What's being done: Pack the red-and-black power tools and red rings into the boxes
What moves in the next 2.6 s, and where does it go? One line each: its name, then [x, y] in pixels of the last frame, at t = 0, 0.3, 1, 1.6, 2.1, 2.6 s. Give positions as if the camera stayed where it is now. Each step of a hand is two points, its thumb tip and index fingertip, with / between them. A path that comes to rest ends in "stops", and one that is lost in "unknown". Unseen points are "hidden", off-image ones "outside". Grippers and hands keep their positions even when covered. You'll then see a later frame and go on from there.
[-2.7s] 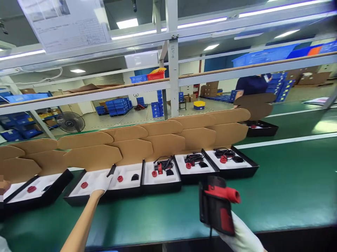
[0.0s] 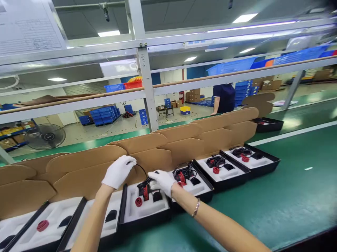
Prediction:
red-and-black power tool: [145, 189] [157, 187] [154, 187] hidden hidden hidden
open black box with cardboard lid and white insert: [249, 158] [249, 158] [249, 158] [249, 158] [231, 137] [227, 133]
left hand: [134, 162]/[136, 164] [155, 180]/[154, 176] [188, 186]/[186, 180] outside/[301, 238] unknown

